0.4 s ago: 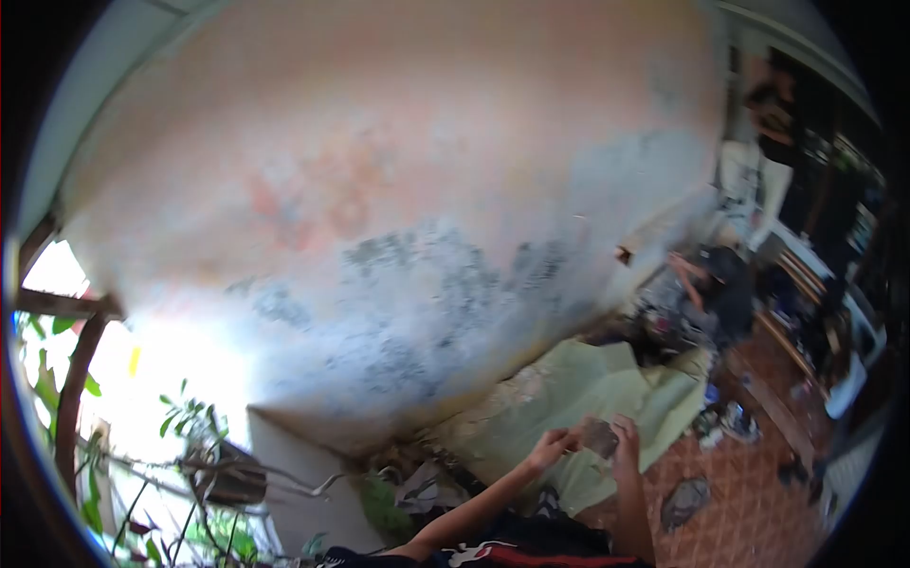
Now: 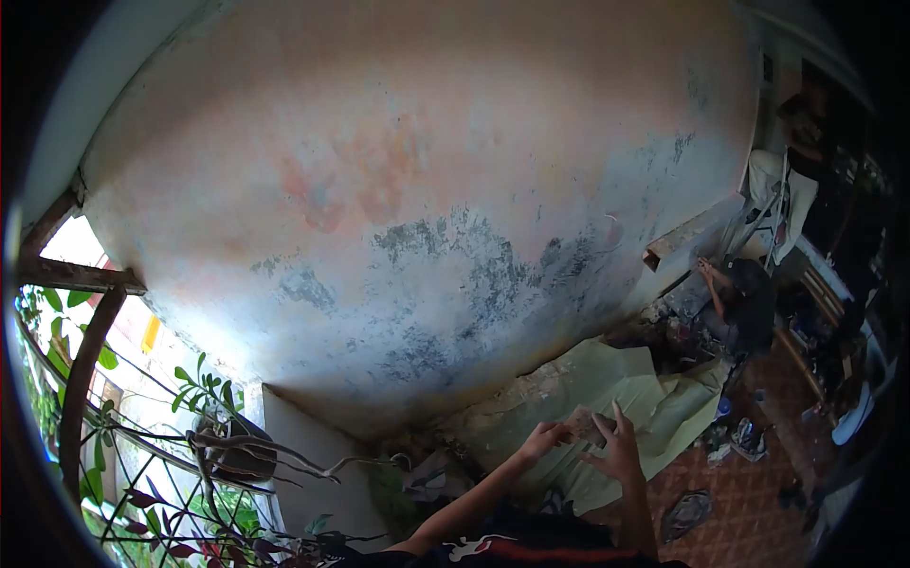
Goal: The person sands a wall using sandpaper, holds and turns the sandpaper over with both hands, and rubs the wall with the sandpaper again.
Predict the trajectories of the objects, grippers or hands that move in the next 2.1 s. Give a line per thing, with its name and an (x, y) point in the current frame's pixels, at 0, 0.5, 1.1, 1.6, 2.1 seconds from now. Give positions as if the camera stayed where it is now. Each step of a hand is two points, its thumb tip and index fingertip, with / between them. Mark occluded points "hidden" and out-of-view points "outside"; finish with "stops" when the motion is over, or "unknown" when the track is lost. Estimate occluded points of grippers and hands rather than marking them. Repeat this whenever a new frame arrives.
worn sandpaper sheet: (589, 426) (578, 435) (617, 427) (627, 435) (623, 419)
left hand: (563, 425)/(573, 431) (548, 415)/(564, 428) (602, 419)/(596, 412) (606, 424)/(606, 430) (596, 415)/(597, 422)
right hand: (583, 453)/(598, 415) (585, 443)/(583, 434) (627, 421)/(619, 425) (637, 426)/(628, 428) (633, 408)/(624, 410)

